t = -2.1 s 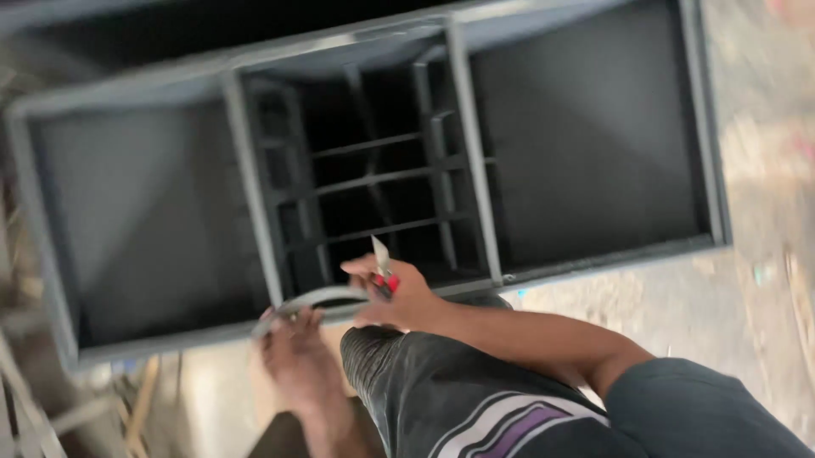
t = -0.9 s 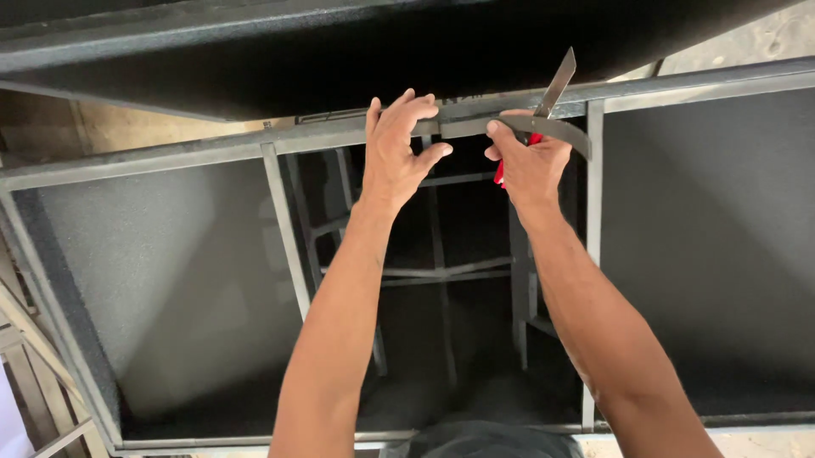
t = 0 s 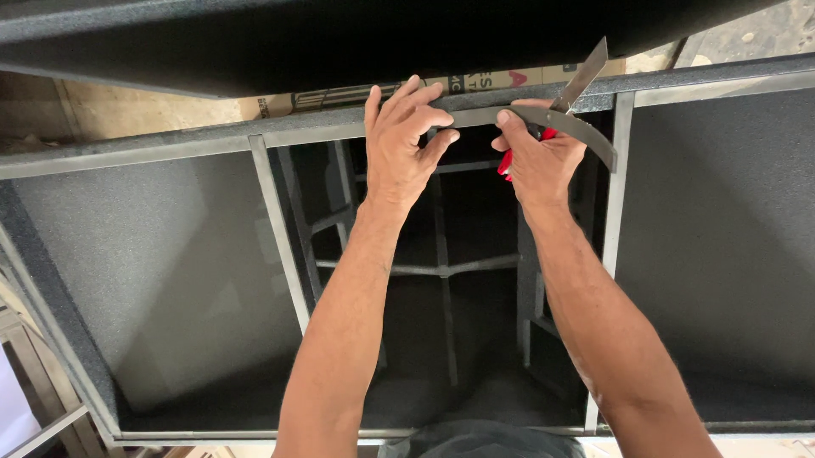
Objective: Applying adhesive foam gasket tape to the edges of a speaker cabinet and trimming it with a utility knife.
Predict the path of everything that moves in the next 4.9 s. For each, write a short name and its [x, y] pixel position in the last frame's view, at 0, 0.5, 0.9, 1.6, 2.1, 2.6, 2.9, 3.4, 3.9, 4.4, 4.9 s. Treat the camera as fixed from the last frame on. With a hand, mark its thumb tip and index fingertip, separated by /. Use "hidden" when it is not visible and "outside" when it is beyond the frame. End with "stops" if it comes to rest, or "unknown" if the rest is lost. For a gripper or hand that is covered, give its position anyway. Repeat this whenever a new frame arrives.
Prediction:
red utility knife: [551, 123] [560, 119] [552, 115] [625, 106] [647, 91] [657, 85] [650, 92] [640, 96] [636, 105] stops
short grey foam tape strip: [528, 116] [538, 114] [524, 109] [539, 93] [542, 95] [542, 98] [537, 98] [535, 101] [532, 104] [539, 99] [544, 102]
left hand: [459, 138]/[450, 125] [457, 129]/[453, 122] [460, 119]/[456, 114] [449, 109]/[458, 101] [445, 116]/[459, 99] [448, 111]/[460, 99] [447, 108]/[460, 98] [443, 114]/[462, 100] [498, 106]/[508, 101] [528, 103]/[537, 99] [533, 102]/[543, 100]
right hand: [506, 117]/[514, 108] [512, 116]/[522, 106] [504, 111]/[513, 102] [576, 86]/[586, 87] [590, 92]/[606, 94] [606, 90]/[622, 95] [605, 96]/[614, 101] [601, 97]/[609, 102] [593, 103]/[604, 109] [594, 105]/[604, 110] [597, 111]/[607, 116]

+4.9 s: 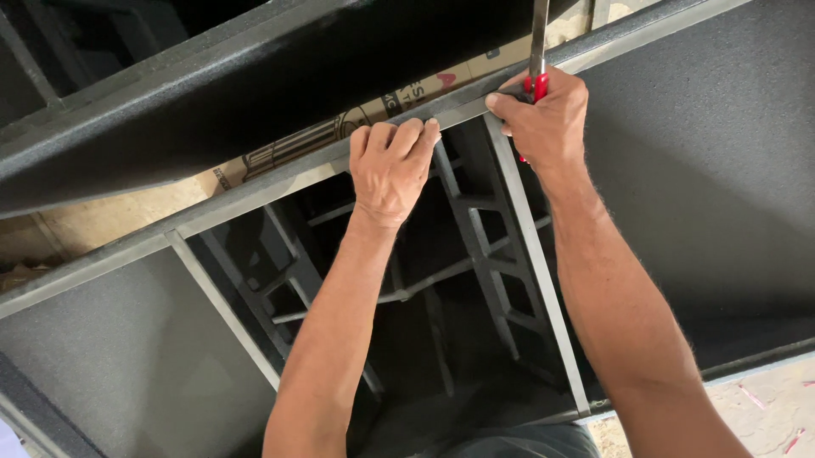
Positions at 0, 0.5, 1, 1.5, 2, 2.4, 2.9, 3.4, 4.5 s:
red utility knife: [536, 81] [524, 85] [573, 161] [500, 213] [496, 209] [495, 209] [492, 209] [491, 205] [486, 204]
short grey foam tape strip: [438, 116] [432, 119] [443, 121] [459, 153] [462, 156] [461, 159] [460, 160] [462, 156] [458, 153]
left hand: [427, 121]/[431, 119] [454, 114]/[465, 102] [463, 118]/[493, 106] [497, 141]/[514, 130] [504, 145]/[517, 134] [512, 143]/[518, 133] [509, 141]/[516, 133] [506, 144]/[516, 135] [497, 142]/[513, 133]
right hand: [497, 100]/[508, 102] [486, 104]/[495, 106] [546, 167]/[560, 157] [497, 244]/[507, 200] [496, 236]/[501, 191] [494, 237]/[502, 192] [493, 236]/[495, 189] [492, 236]/[493, 189] [489, 237]/[488, 188]

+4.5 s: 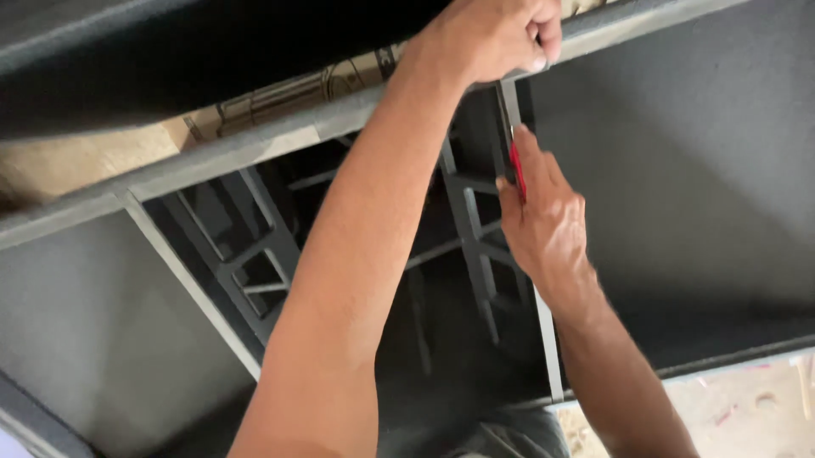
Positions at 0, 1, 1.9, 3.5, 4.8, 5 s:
red utility knife: [514, 150] [561, 169] [570, 149] [459, 390] outside outside
short grey foam tape strip: [481, 83] [515, 47] [372, 79] hidden hidden hidden
left hand: [529, 73]/[552, 62] outside [484, 49]/[472, 18] [377, 437]/[368, 421] outside outside
right hand: [511, 190]/[521, 130] [529, 194]/[562, 158] [538, 175]/[575, 139] [476, 414]/[456, 385] outside outside

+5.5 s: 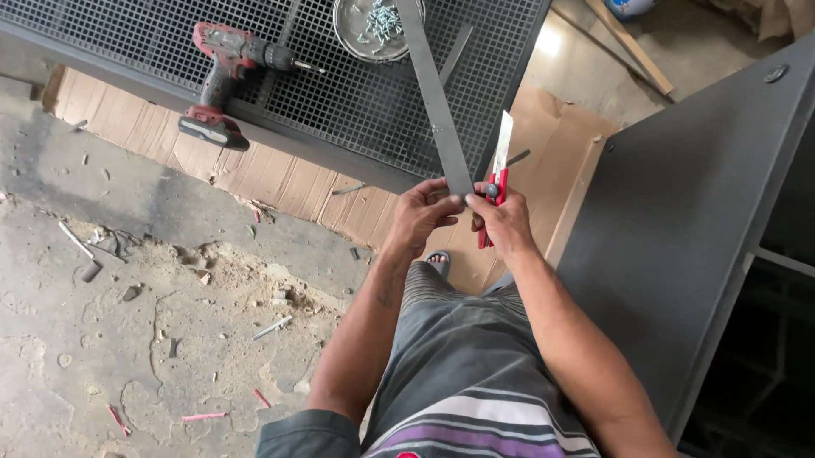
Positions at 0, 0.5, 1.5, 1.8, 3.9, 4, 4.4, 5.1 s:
red utility knife: [497, 181] [488, 187] [692, 254] [720, 314] outside outside outside outside
long grey foam tape strip: [430, 89] [437, 102] [568, 206] [596, 249] [653, 397] [714, 412] outside outside
long grey foam tape strip: hidden hidden [513, 105] [532, 195] [354, 95] [374, 52] stops
left hand: [455, 199]/[451, 184] [446, 215]/[447, 208] [542, 269]/[526, 190] [548, 233]/[547, 189] [327, 196]/[351, 186] [295, 163]/[318, 143] [676, 421]/[734, 364] [674, 396]/[706, 396]
right hand: [468, 199]/[473, 191] [463, 215]/[467, 209] [638, 288]/[634, 277] [658, 335]/[659, 318] [777, 436]/outside outside outside outside

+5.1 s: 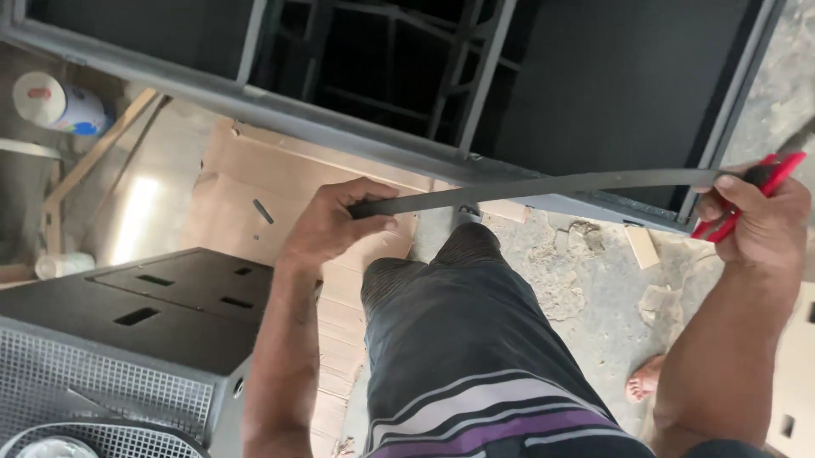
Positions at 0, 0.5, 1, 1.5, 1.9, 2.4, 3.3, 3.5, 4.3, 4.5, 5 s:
red utility knife: [768, 178] [642, 173] [555, 170] [509, 140] stops
long grey foam tape strip: [560, 184] [634, 216] [513, 181] [504, 161] [497, 152] stops
left hand: [392, 229]/[398, 196] [468, 188]/[475, 177] [478, 164]/[484, 158] [447, 119]/[453, 114] [456, 132]/[463, 122] [456, 133]/[471, 132] [457, 130]/[471, 128] [457, 131]/[471, 129] [470, 130]/[468, 131] [453, 128]/[467, 132] [450, 128]/[468, 134]
right hand: [729, 179]/[734, 175] [755, 219]/[754, 216] [536, 200]/[547, 192] [500, 162]/[503, 152] [502, 157]/[503, 148] stops

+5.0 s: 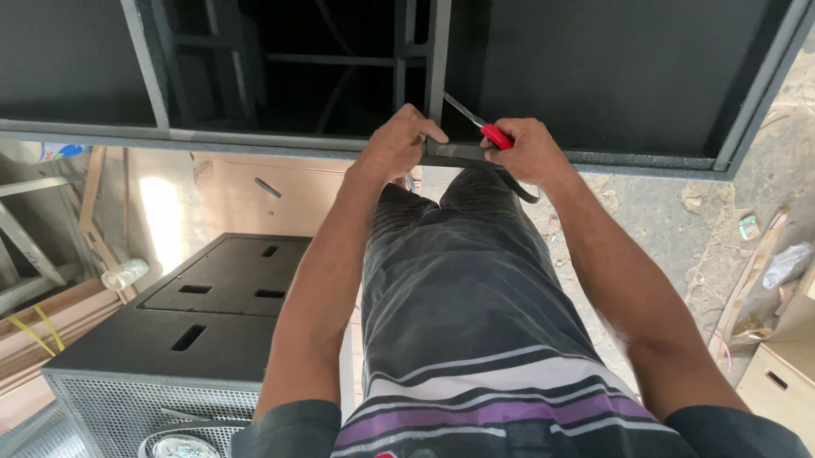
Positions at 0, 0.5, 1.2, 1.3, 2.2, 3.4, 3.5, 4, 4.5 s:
red utility knife: [490, 131] [490, 132] [629, 135] [672, 139] [720, 138] [730, 143] [728, 145] [723, 147] [715, 149]
long grey foam tape strip: [481, 155] [482, 156] [558, 158] [571, 158] [586, 154] [607, 156] stops
left hand: [422, 137]/[444, 141] [433, 154]/[444, 145] [442, 143]/[448, 147] [448, 144]/[461, 143] [445, 149]/[442, 147] [487, 150]/[491, 142] [494, 151]/[498, 142] [526, 155]/[532, 147] [560, 159]/[563, 152]
right hand: [485, 159]/[487, 148] [487, 159]/[487, 147] [616, 171]/[618, 162] [654, 172]/[657, 160] [695, 165]/[710, 154] [704, 167]/[722, 155] [703, 168]/[722, 158] [698, 170]/[717, 164] [694, 172]/[709, 164]

